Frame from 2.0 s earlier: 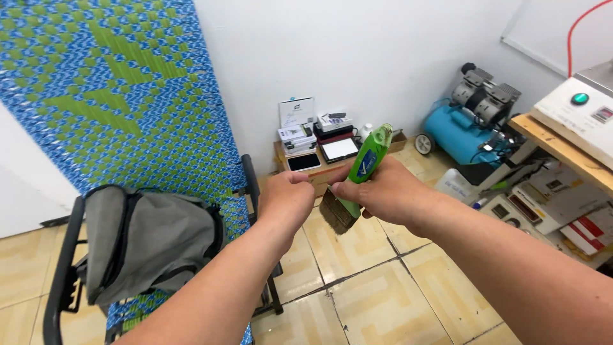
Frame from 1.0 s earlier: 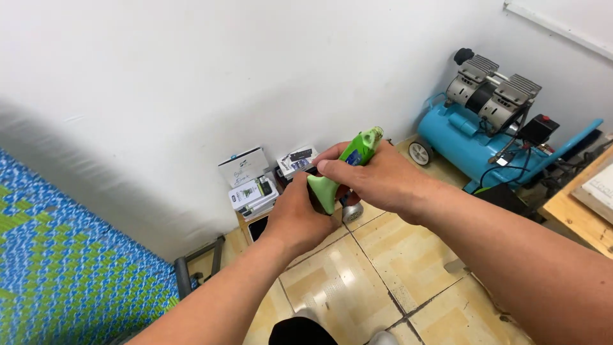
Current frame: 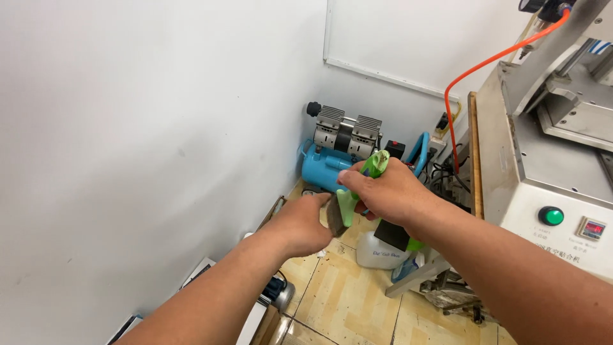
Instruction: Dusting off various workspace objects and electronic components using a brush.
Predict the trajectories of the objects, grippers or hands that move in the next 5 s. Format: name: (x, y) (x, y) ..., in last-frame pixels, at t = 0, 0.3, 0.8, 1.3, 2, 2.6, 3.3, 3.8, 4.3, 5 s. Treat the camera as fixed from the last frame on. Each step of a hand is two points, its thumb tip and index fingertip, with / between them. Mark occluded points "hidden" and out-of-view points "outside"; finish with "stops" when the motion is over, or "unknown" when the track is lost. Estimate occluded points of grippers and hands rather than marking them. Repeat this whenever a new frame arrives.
green-handled paintbrush: (354, 192) (354, 193) (354, 196) (363, 199) (336, 219) (334, 220) (290, 236) (300, 229) (370, 201) (513, 205)
left hand: (331, 228)/(330, 205) (313, 209)/(316, 212) (345, 227)/(328, 192) (358, 251)/(347, 206) (325, 251)/(302, 205) (327, 246)/(304, 205) (292, 281)/(278, 242) (304, 271)/(285, 237) (372, 259)/(341, 198) (468, 259)/(449, 198)
right hand: (338, 174)/(341, 187) (339, 169)/(340, 187) (332, 171)/(332, 193) (342, 174)/(346, 198) (316, 198)/(321, 216) (313, 199)/(313, 210) (263, 224)/(265, 228) (267, 218)/(272, 229) (347, 175)/(341, 192) (480, 192)/(458, 191)

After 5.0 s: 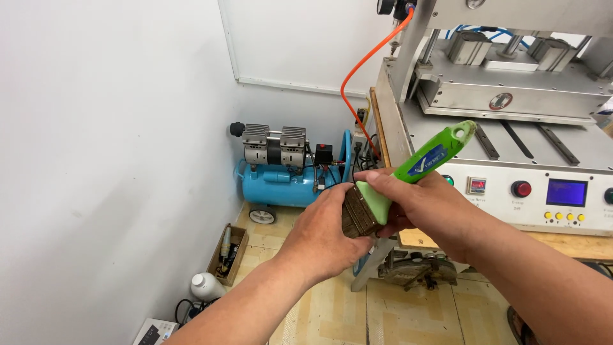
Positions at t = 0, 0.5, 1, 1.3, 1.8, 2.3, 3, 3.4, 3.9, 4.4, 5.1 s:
green-handled paintbrush: (397, 182) (377, 179) (338, 191) (252, 243) (202, 280) (186, 272) (150, 259) (161, 254) (211, 290) (196, 339) (191, 336)
white Energizer battery box: (154, 334) (154, 334) (154, 334) (154, 334) (154, 334) (154, 334) (154, 334) (154, 334) (154, 334) outside outside
left hand: (376, 240)/(353, 188) (335, 238)/(329, 197) (290, 257)/(281, 222) (236, 306)/(220, 276) outside/(173, 319) (171, 318)/(156, 296) outside outside outside outside outside
right hand: (368, 177)/(356, 181) (356, 160)/(343, 183) (313, 189)/(307, 189) (234, 262)/(224, 259) (148, 296)/(185, 293) (143, 287)/(144, 294) (106, 278)/(104, 280) (118, 265)/(125, 264) (190, 290)/(191, 294) (182, 326)/(180, 335) (161, 325)/(174, 327)

